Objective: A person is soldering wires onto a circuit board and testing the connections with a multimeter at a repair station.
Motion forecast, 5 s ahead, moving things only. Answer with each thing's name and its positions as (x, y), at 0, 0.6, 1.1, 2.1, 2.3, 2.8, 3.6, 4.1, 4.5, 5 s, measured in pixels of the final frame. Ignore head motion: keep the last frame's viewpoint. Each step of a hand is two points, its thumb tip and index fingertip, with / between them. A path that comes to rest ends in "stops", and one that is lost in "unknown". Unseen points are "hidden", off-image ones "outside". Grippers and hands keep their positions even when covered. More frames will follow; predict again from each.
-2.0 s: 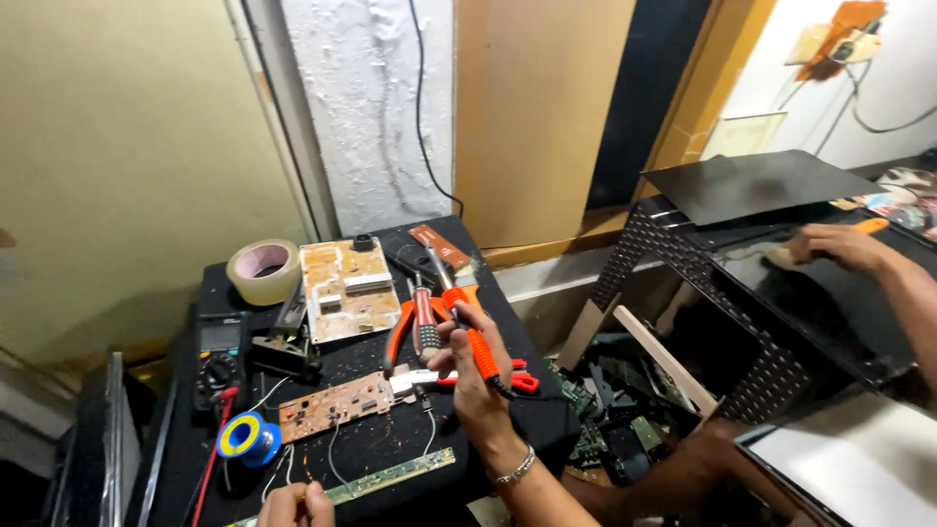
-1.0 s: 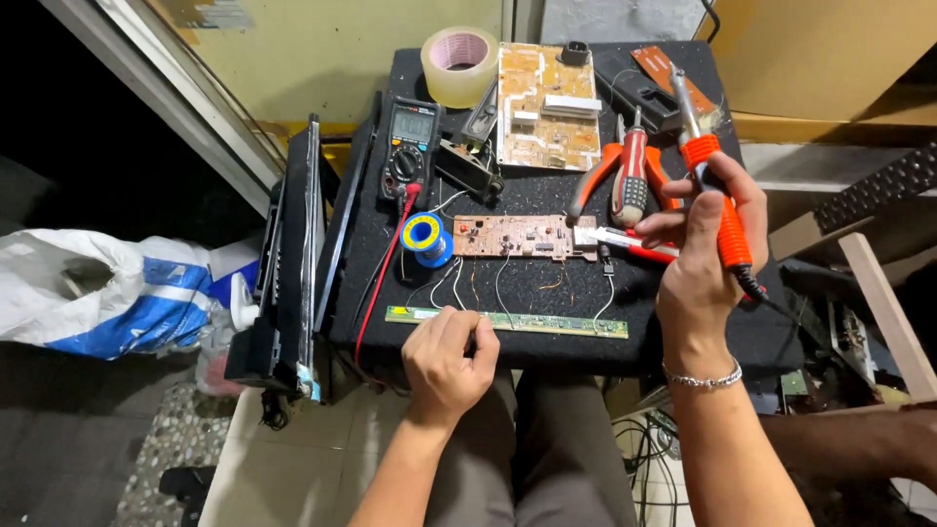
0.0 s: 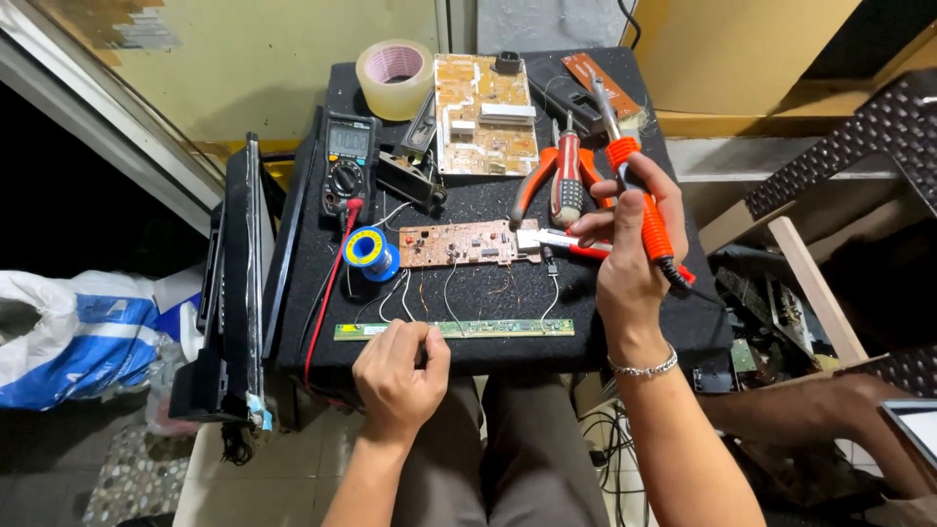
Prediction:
left hand: (429, 328)/(429, 343) (428, 328)/(429, 344) (426, 330)/(425, 349) (426, 329)/(427, 345) (426, 329)/(427, 347) (426, 329)/(427, 348) (426, 328)/(426, 347) (429, 329)/(426, 352) (431, 333)/(422, 366) (437, 343)/(426, 385)

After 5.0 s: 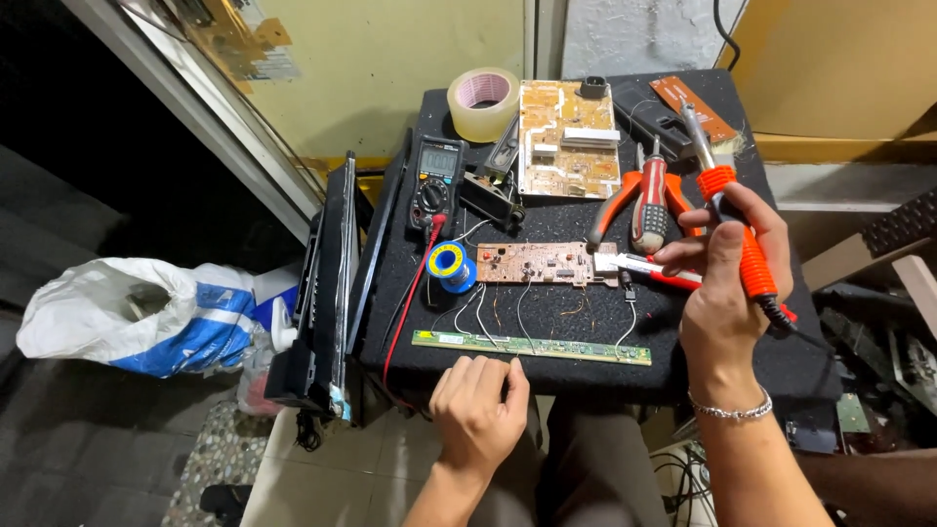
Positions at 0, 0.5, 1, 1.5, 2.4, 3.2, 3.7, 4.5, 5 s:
orange-handled soldering iron: (720, 192) (733, 195) (726, 326) (656, 397) (645, 401) (638, 415) stops
right hand: (734, 222)/(733, 190) (764, 225)/(755, 194) (766, 344)/(738, 308) (683, 406)/(658, 379) (673, 410)/(650, 384) (659, 433)/(641, 409) (666, 427)/(645, 404) (662, 435)/(643, 408) (665, 439)/(643, 409)

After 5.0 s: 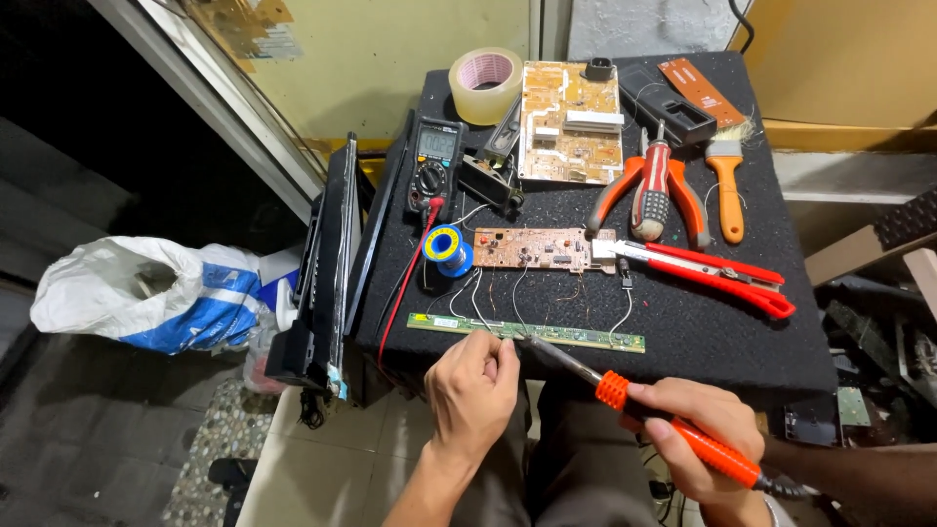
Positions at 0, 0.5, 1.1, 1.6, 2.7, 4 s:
orange-handled soldering iron: (630, 400) (623, 404) (625, 403) (628, 403) (641, 401) (632, 104)
right hand: (653, 421)/(634, 391) (647, 426)/(629, 397) (649, 425)/(631, 395) (651, 423)/(634, 394) (672, 426)/(656, 393) (687, 95)/(657, 114)

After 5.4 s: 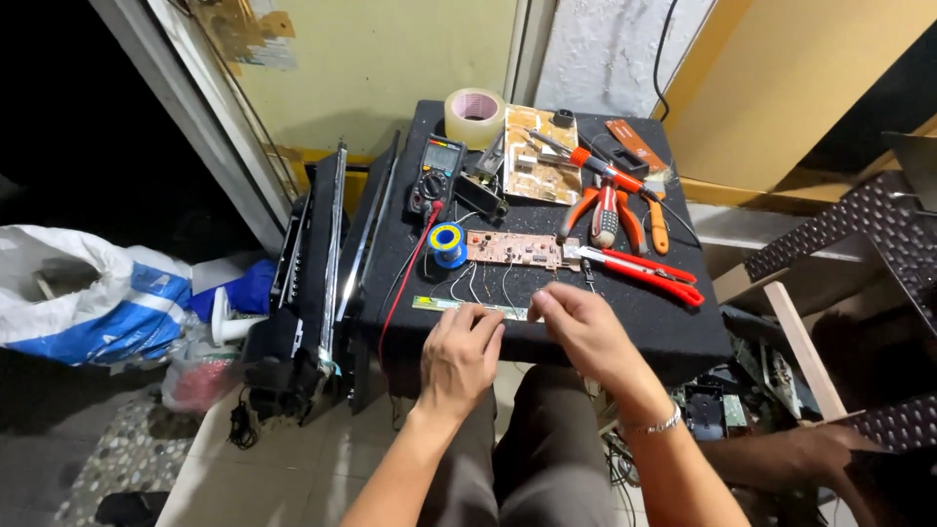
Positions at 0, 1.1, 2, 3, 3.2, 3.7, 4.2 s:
left hand: (503, 324)/(502, 315) (503, 325)/(504, 316) (519, 243)/(522, 237) (517, 223)/(507, 222) stops
right hand: (538, 295)/(528, 320) (646, 185)/(631, 174) (607, 270)/(607, 254) (608, 270)/(607, 255) (607, 270)/(606, 256) (608, 273)/(609, 259) (605, 277)/(602, 250)

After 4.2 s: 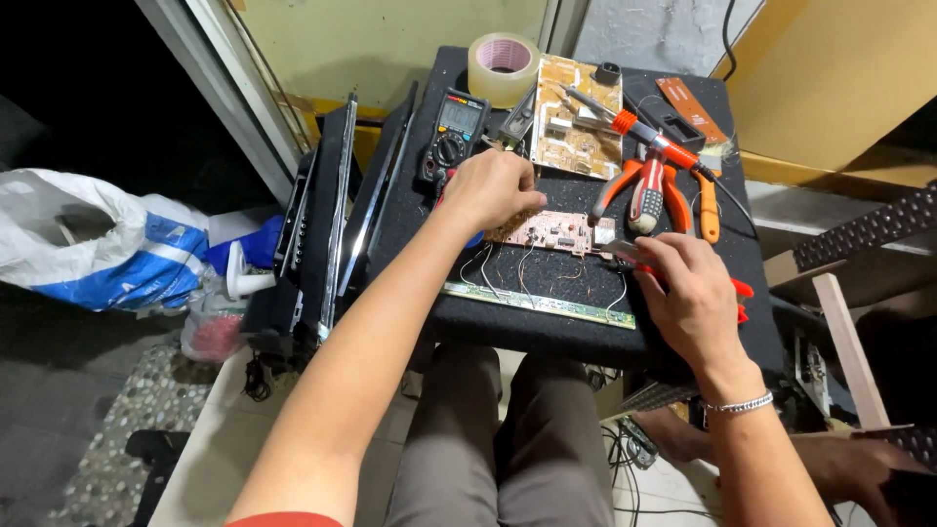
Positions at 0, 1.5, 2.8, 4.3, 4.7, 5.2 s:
red utility knife: (679, 278) (645, 214) (603, 222) stops
right hand: (640, 268)/(640, 237) (586, 217)/(573, 210) (550, 216)/(537, 210) stops

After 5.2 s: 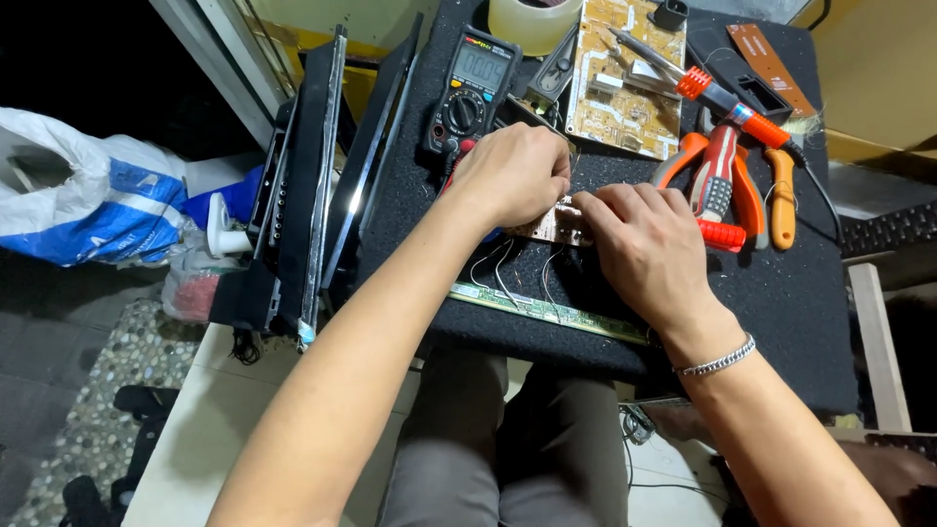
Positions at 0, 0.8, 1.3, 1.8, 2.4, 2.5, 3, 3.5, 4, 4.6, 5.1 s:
red utility knife: (660, 222) (659, 222) (657, 224) (700, 228) (825, 313) (800, 314) (755, 289) (751, 291) (753, 291) (767, 294) (783, 304)
left hand: (566, 181)/(557, 193) (568, 177)/(554, 190) (567, 176)/(553, 189) (575, 174)/(567, 177) (689, 221)/(679, 217) (684, 222)/(676, 217) (683, 217)/(678, 211) (685, 213)/(679, 210) (651, 80)/(641, 83) (577, 102)/(571, 87) (645, 278)/(637, 248)
right hand: (590, 210)/(580, 203) (588, 211)/(580, 204) (590, 210)/(581, 205) (637, 186)/(625, 170) (764, 266)/(746, 252) (733, 273)/(718, 262) (694, 249)/(690, 241) (683, 247)/(684, 243) (690, 247)/(691, 242) (710, 242)/(707, 230) (725, 242)/(723, 228)

